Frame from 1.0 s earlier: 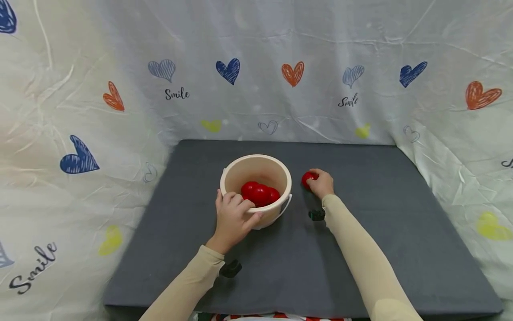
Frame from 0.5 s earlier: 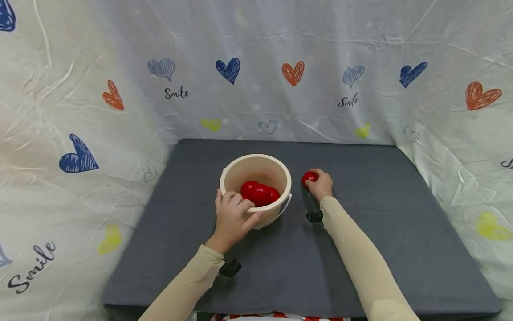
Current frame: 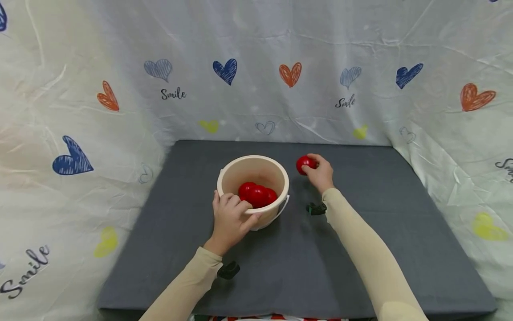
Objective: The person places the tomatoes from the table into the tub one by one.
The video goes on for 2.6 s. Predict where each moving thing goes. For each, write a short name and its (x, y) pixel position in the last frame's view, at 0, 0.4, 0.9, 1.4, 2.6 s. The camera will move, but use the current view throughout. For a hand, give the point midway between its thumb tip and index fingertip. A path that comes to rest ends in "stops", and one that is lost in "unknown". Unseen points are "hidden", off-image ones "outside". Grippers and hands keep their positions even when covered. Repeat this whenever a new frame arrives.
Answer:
red tomato: (305, 165) (281, 152) (259, 170) (242, 186) (242, 186)
right hand: (289, 161) (269, 148) (246, 166) (241, 172) (245, 176)

